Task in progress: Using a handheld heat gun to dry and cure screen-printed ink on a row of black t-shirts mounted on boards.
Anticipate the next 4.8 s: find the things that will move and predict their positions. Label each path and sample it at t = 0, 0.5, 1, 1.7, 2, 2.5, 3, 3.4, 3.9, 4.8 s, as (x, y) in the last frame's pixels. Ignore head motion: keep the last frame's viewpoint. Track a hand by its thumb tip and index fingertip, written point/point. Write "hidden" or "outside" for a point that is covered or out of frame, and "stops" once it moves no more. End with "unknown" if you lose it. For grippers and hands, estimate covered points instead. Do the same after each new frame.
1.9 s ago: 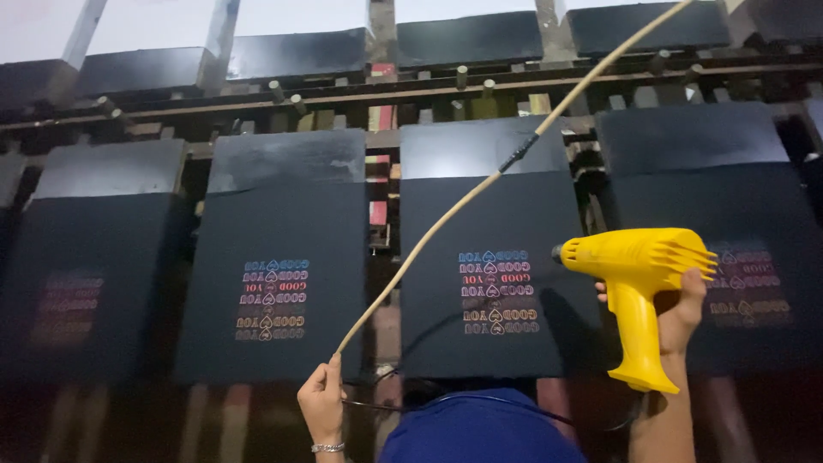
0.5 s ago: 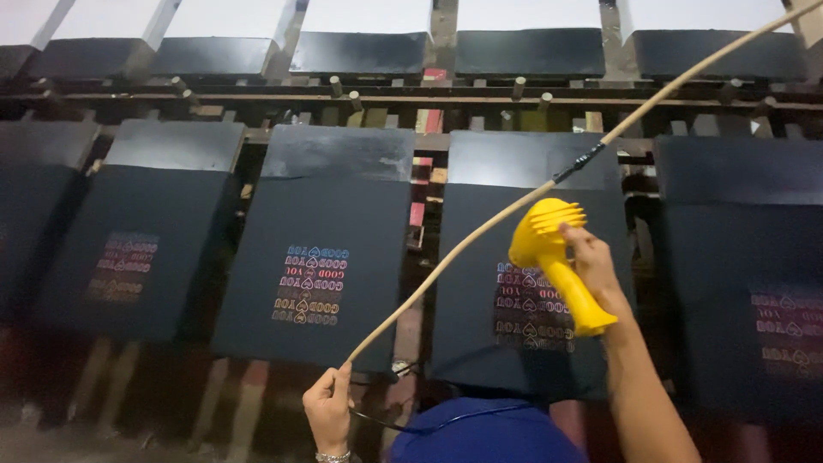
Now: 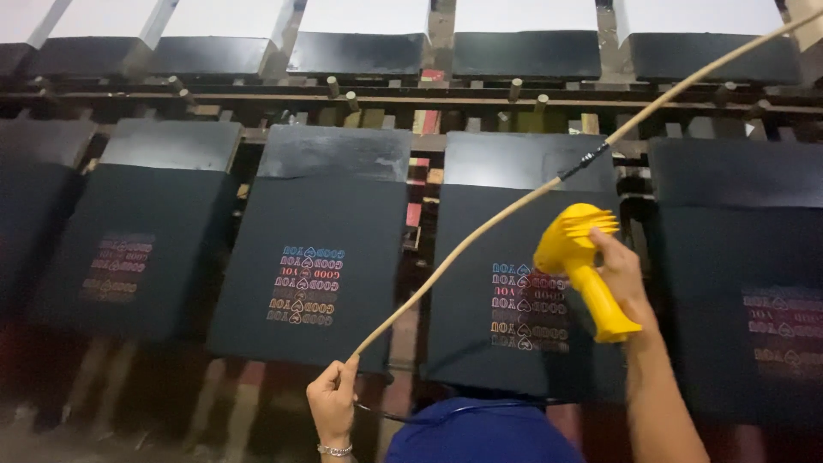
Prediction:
yellow heat gun: (577, 255) (601, 259) (531, 267) (580, 289) (517, 292) (626, 328) (534, 320) (570, 341) (589, 355) (608, 351)
beige power cord with black tape: (522, 202) (508, 199) (516, 208) (511, 205) (519, 211) (525, 211) (518, 210) (524, 205) (523, 206) (504, 202)
left hand: (353, 359)/(352, 392) (353, 352)/(355, 381) (354, 359)/(355, 391) (357, 358)/(356, 390) (358, 368)/(358, 399) (367, 359)/(364, 393) (362, 361)/(359, 395) (368, 355)/(364, 387) (370, 353)/(365, 388) (360, 350)/(362, 385)
right hand: (591, 234)/(579, 238) (619, 234)/(603, 241) (539, 245)/(525, 247) (592, 269)/(580, 270) (526, 273)/(513, 274) (641, 310)/(626, 309) (545, 301)/(535, 305) (577, 324)/(567, 328) (597, 337)/(589, 340) (615, 334)/(605, 337)

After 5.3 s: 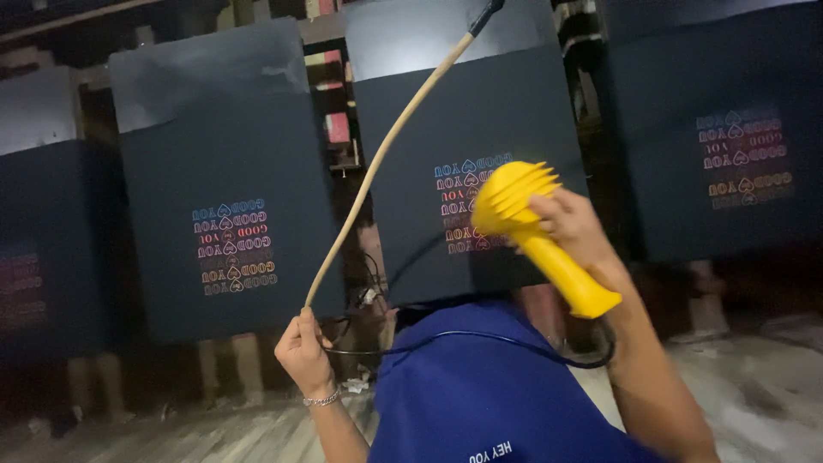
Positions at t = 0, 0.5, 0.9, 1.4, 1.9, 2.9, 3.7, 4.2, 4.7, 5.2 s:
yellow heat gun: (525, 219) (513, 178) (521, 146) (657, 140) (670, 144) (689, 156) (677, 155) (679, 154) (677, 155) (672, 152)
beige power cord with black tape: (422, 93) (427, 81) (451, 82) (479, 90) (481, 88) (504, 88) (508, 85) (503, 85) (502, 77) (498, 76)
left hand: (305, 312)/(321, 341) (319, 303)/(331, 339) (339, 311)/(332, 351) (360, 305)/(352, 344) (375, 299)/(364, 337) (390, 299)/(383, 333) (391, 301)/(380, 335) (390, 298)/(380, 335) stops
right hand: (526, 204)/(517, 207) (519, 156)/(511, 159) (538, 118)/(507, 125) (701, 168)/(652, 127) (708, 180)/(654, 133) (730, 186)/(671, 140) (717, 190)/(660, 144) (721, 186)/(664, 143) (717, 185)/(665, 141) (704, 186)/(654, 143)

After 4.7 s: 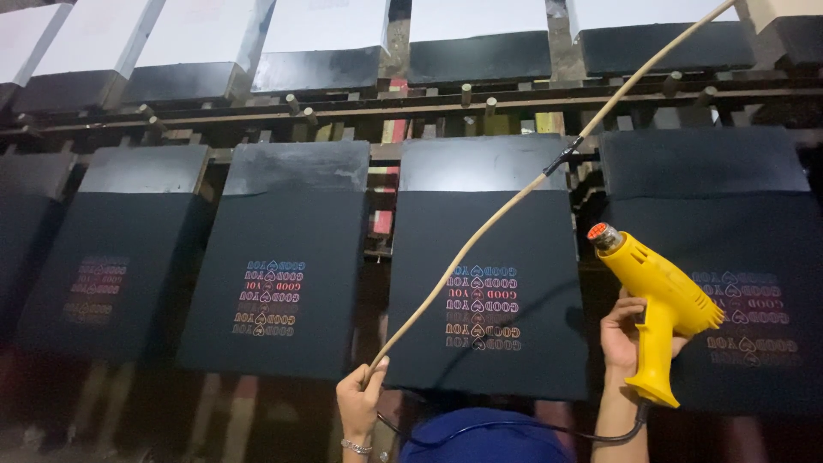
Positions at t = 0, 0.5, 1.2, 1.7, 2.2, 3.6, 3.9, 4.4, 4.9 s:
yellow heat gun: (658, 293) (657, 291) (658, 292) (656, 291) (657, 291) (637, 288) (578, 271) (331, 268) (200, 260)
beige power cord with black tape: (509, 205) (507, 203) (509, 206) (509, 206) (509, 204) (473, 214) (415, 207) (243, 216) (141, 221)
left hand: (386, 363)/(373, 395) (385, 362)/(369, 394) (388, 362)/(371, 394) (389, 361)/(371, 393) (389, 360)/(374, 390) (339, 369)/(328, 403) (275, 367)/(275, 402) (91, 355)/(88, 393) (14, 383)/(21, 416)
right hand: (695, 327)/(648, 279) (686, 327)/(643, 281) (689, 327)/(643, 279) (692, 325)/(643, 279) (690, 328)/(642, 278) (665, 320)/(622, 275) (613, 296)/(574, 257) (345, 252)/(343, 245) (191, 238)/(206, 243)

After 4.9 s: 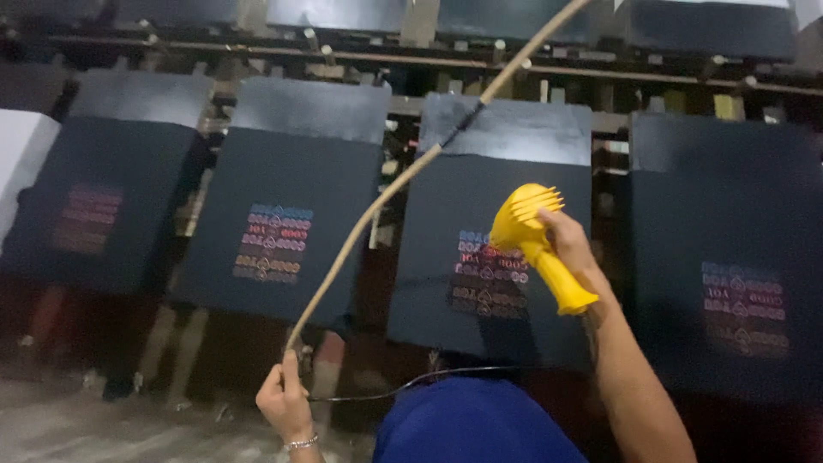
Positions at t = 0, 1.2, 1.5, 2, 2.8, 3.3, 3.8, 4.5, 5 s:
yellow heat gun: (532, 237) (475, 273) (544, 288) (506, 290) (561, 328) (478, 310) (582, 287) (420, 241) (244, 215)
beige power cord with black tape: (405, 177) (426, 187) (430, 173) (441, 174) (449, 178) (433, 188) (431, 188) (338, 211) (222, 189)
left hand: (287, 353)/(299, 390) (298, 350)/(300, 388) (306, 336)/(307, 372) (314, 335)/(315, 372) (321, 340)/(317, 377) (309, 352)/(311, 390) (300, 354)/(301, 392) (170, 327)/(173, 358) (33, 291)/(32, 318)
right hand: (540, 211)/(526, 216) (476, 250)/(465, 254) (546, 268)/(533, 268) (510, 268)/(501, 273) (561, 304)/(550, 308) (476, 292)/(467, 298) (627, 269)/(580, 257) (460, 219)/(443, 214) (241, 193)/(255, 195)

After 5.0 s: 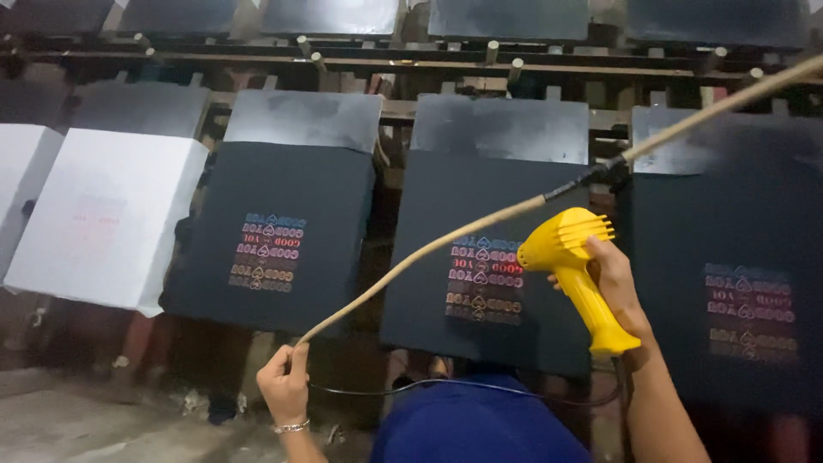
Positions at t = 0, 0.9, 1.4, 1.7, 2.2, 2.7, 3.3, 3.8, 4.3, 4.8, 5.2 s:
yellow heat gun: (571, 261) (563, 256) (478, 249) (499, 266) (523, 287) (505, 295) (489, 306) (524, 333) (505, 301) (520, 280) (538, 271)
beige power cord with black tape: (482, 223) (475, 214) (470, 220) (472, 228) (475, 215) (476, 236) (468, 223) (470, 232) (466, 224) (466, 228) (466, 216)
left hand: (304, 343)/(304, 373) (297, 320)/(293, 348) (296, 331)/(292, 356) (294, 334)/(289, 358) (308, 324)/(299, 355) (311, 332)/(302, 362) (316, 328)/(306, 359) (316, 328)/(307, 358) (318, 323)/(308, 354) (312, 325)/(302, 356) (317, 318)/(308, 347)
right hand: (590, 240)/(564, 236) (575, 234)/(564, 231) (486, 227)/(479, 224) (502, 247)/(500, 246) (536, 260)/(530, 269) (504, 276)/(500, 281) (490, 285)/(488, 289) (525, 311)/(522, 311) (512, 280)/(507, 279) (527, 259)/(520, 265) (544, 247)/(540, 254)

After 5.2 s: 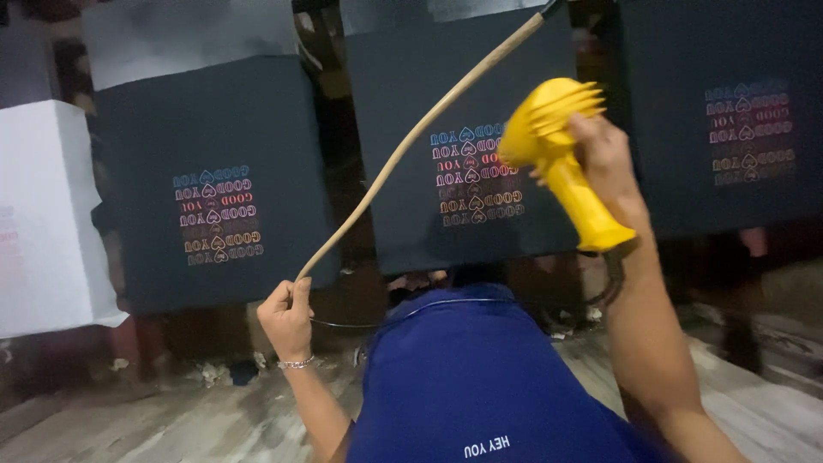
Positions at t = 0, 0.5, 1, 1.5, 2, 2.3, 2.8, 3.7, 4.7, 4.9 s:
yellow heat gun: (556, 147) (489, 140) (541, 109) (478, 114) (599, 95) (559, 98) (300, 164) outside (44, 239) (56, 253)
beige power cord with black tape: (441, 105) (443, 133) (440, 107) (440, 113) (442, 78) (375, 89) (169, 131) (131, 190) (130, 166) (127, 157)
left hand: (306, 276)/(308, 309) (299, 293)/(304, 325) (306, 280)/(308, 310) (306, 283)/(311, 312) (306, 267)/(312, 295) (250, 277)/(264, 306) (75, 299)/(105, 332) outside outside outside
right hand: (561, 113)/(551, 125) (478, 112)/(474, 129) (555, 69)/(547, 80) (457, 81)/(452, 97) (638, 58)/(595, 58) (610, 69)/(551, 58) (307, 143)/(294, 132) outside (6, 219)/(51, 206) (16, 232)/(58, 219)

